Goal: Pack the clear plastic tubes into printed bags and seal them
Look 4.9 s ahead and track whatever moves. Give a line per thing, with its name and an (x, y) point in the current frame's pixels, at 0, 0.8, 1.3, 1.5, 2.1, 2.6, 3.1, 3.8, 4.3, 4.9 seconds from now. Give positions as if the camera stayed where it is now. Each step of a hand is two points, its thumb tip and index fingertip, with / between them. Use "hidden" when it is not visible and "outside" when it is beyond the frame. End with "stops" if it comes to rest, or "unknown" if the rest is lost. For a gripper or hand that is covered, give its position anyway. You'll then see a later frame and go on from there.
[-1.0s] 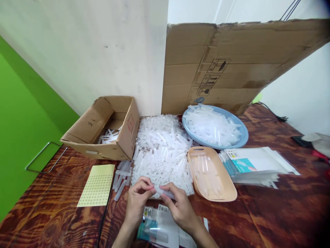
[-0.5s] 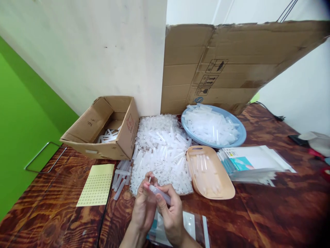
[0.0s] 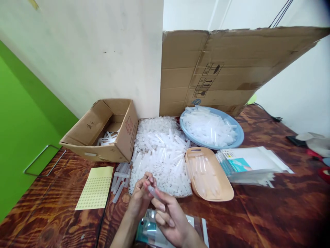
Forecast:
clear plastic tube: (156, 194) (170, 179) (175, 190) (172, 191) (170, 213) (197, 204) hidden hidden hidden hidden
clear bag with teal and white print: (162, 231) (162, 231) (162, 231) (162, 231) (162, 231) (158, 237) (162, 228) (160, 214) (177, 215) (166, 213)
left hand: (147, 179)/(152, 183) (159, 177)/(162, 171) (162, 191)/(163, 181) (162, 192)/(164, 191) (160, 218)/(166, 216) (157, 245)/(156, 230) (158, 203)/(154, 217) (155, 193)/(153, 206) (172, 215)/(176, 200) (164, 179)/(164, 188)
right hand: (158, 188)/(155, 193) (172, 183)/(169, 179) (168, 188)/(168, 192) (171, 190)/(170, 193) (171, 206)/(173, 212) (195, 205)/(190, 196) (177, 210)/(172, 211) (184, 200)/(172, 200) (177, 184)/(173, 181) (165, 191)/(158, 197)

